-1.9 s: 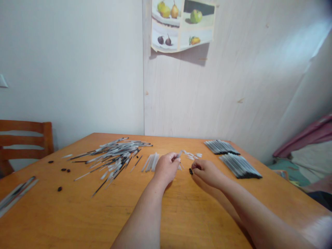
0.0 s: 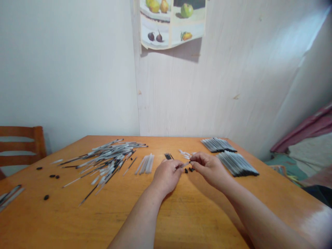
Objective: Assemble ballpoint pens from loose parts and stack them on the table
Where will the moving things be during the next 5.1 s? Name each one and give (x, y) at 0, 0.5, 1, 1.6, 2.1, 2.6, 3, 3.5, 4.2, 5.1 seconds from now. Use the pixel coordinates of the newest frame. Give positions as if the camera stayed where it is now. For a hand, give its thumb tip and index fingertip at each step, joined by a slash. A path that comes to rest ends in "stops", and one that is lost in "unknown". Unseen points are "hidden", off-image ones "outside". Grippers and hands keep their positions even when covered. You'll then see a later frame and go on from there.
right hand: (193, 164)/(190, 162) (192, 165)/(190, 164) (192, 165)/(189, 164) (192, 160)/(195, 169) (192, 159)/(195, 167) (192, 159)/(192, 165) (193, 159)/(190, 164) (193, 158)/(189, 160) (192, 157)/(193, 163) (192, 156)/(194, 163)

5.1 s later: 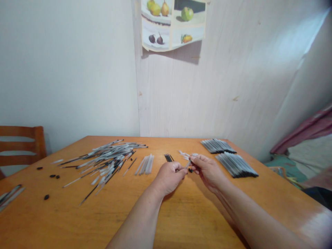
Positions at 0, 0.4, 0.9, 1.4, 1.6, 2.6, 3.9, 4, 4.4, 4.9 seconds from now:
translucent pen barrel: (186, 167) (185, 166) (168, 159) (166, 157) (166, 158) (159, 153) (162, 155) (162, 155) (162, 153) (176, 156)
small black pen plug: (190, 158) (190, 158) (166, 145) (163, 144) (163, 144) (146, 146) (149, 150) (149, 150) (153, 142) (169, 160)
clear pen cap: hidden hidden (195, 155) (195, 155) (194, 155) (175, 163) (174, 160) (174, 160) (173, 165) (186, 152)
left hand: (187, 171)/(184, 176) (185, 169)/(183, 173) (172, 156)/(172, 158) (170, 155)/(170, 156) (170, 155)/(170, 156) (161, 149)/(159, 152) (165, 152)/(164, 155) (165, 152)/(164, 155) (167, 151)/(165, 151) (172, 161)/(174, 159)
right hand: (192, 157)/(193, 164) (194, 155)/(192, 160) (203, 157)/(200, 158) (195, 157)/(195, 158) (193, 159)/(195, 161) (176, 164)/(178, 167) (177, 162)/(176, 165) (177, 162)/(176, 165) (175, 164)/(175, 165) (184, 153)/(183, 158)

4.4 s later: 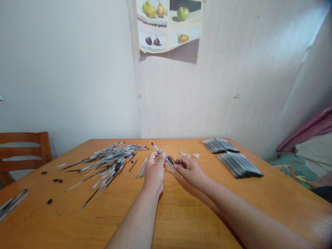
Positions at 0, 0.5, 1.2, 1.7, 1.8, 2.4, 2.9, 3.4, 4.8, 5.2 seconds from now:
translucent pen barrel: (162, 155) (176, 158) (181, 163) (223, 142) (224, 141) hidden hidden hidden hidden hidden
small black pen plug: (153, 144) (169, 162) hidden hidden hidden hidden hidden hidden hidden hidden
clear pen cap: (173, 167) (186, 153) hidden hidden hidden hidden hidden hidden hidden hidden
left hand: (166, 153)/(165, 152) (173, 163)/(175, 160) (172, 164)/(173, 157) (170, 161)/(169, 156) (170, 161)/(169, 156) (168, 161)/(167, 157) (168, 161)/(167, 157) (165, 159)/(165, 156) (137, 155)/(136, 152) (137, 154)/(136, 153)
right hand: (176, 166)/(175, 167) (184, 154)/(183, 159) (189, 163)/(191, 168) (222, 146)/(222, 149) (226, 147)/(225, 149) (224, 147)/(223, 148) (224, 148)/(223, 149) (227, 142)/(226, 146) (158, 170)/(157, 170) (150, 172)/(152, 172)

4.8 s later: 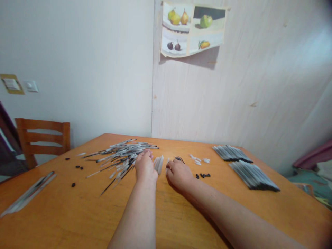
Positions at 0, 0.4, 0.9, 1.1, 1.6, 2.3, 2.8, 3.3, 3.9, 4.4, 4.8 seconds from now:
translucent pen barrel: hidden hidden hidden hidden (163, 153) (172, 153) (169, 153) (169, 153) (174, 165) (173, 161) (178, 160)
black ink refill: hidden hidden hidden hidden hidden (189, 169) (189, 169) (185, 166) (179, 161) (184, 154) (198, 148)
left hand: (151, 152)/(150, 149) (151, 152)/(149, 150) (152, 152)/(150, 151) (153, 152)/(151, 151) (166, 153)/(166, 150) (175, 156)/(173, 154) (174, 154)/(174, 153) (174, 154)/(174, 153) (178, 155)/(179, 156) (174, 153)/(175, 152) (185, 159)/(185, 160)
right hand: (169, 169)/(168, 170) (162, 170)/(163, 170) (176, 165)/(175, 165) (176, 168)/(179, 168) (182, 166)/(184, 169) (190, 162)/(190, 161) (187, 165)/(186, 161) unknown

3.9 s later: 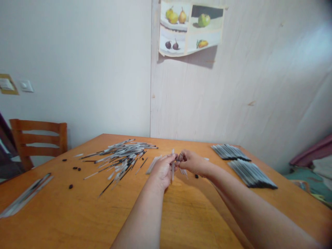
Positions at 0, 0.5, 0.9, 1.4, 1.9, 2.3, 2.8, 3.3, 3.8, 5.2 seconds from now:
translucent pen barrel: (173, 165) (172, 161) (177, 159) (178, 160) (180, 164) (182, 162) (183, 161) (183, 162) (185, 163) (186, 165)
black ink refill: (178, 160) (183, 154) (197, 147) (197, 151) (188, 160) hidden hidden hidden hidden hidden
small black pen plug: hidden hidden (209, 173) (209, 173) (209, 173) (209, 173) (208, 173) (209, 163) (197, 157) (195, 163)
left hand: (177, 155)/(178, 156) (173, 153)/(174, 152) (184, 159)/(184, 159) (183, 162)/(184, 161) (186, 167)/(187, 165) (186, 165)/(188, 165) (186, 166)/(187, 166) (187, 166)/(188, 167) (187, 166)/(189, 168) (189, 169)/(191, 169)
right hand: (178, 166)/(181, 163) (190, 155)/(191, 156) (207, 145)/(210, 141) (208, 147)/(209, 141) (202, 149)/(204, 149) (210, 165)/(209, 165) (213, 178)/(209, 176) (210, 168)/(208, 168) (196, 160)/(195, 158) (196, 165)/(194, 166)

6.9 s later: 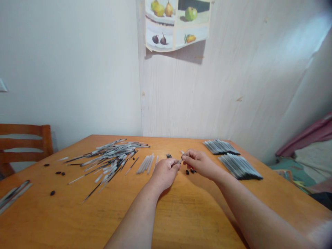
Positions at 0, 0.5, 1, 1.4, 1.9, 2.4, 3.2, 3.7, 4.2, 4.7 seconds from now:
translucent pen barrel: (177, 163) (178, 162) (177, 162) (179, 162) (180, 162) (179, 161) (172, 157) (169, 156) (168, 156) (161, 153)
small black pen plug: (183, 158) (182, 157) (182, 156) (183, 155) (185, 152) (185, 152) (174, 145) (170, 143) (169, 143) (148, 144)
clear pen cap: hidden hidden hidden hidden hidden hidden (198, 156) (198, 156) (199, 159) (176, 164)
left hand: (180, 165)/(182, 169) (180, 164)/(182, 170) (183, 163)/(183, 168) (182, 164)/(181, 170) (180, 161)/(183, 169) (181, 162)/(180, 168) (175, 157)/(176, 162) (173, 155)/(173, 161) (172, 154)/(172, 159) (164, 149)/(161, 151)
right hand: (182, 157)/(185, 162) (183, 155)/(184, 161) (183, 155)/(183, 159) (183, 153)/(185, 159) (185, 150)/(187, 156) (184, 150)/(187, 155) (202, 148)/(200, 148) (200, 160)/(198, 158) (199, 160)/(200, 164) (178, 164)/(179, 168)

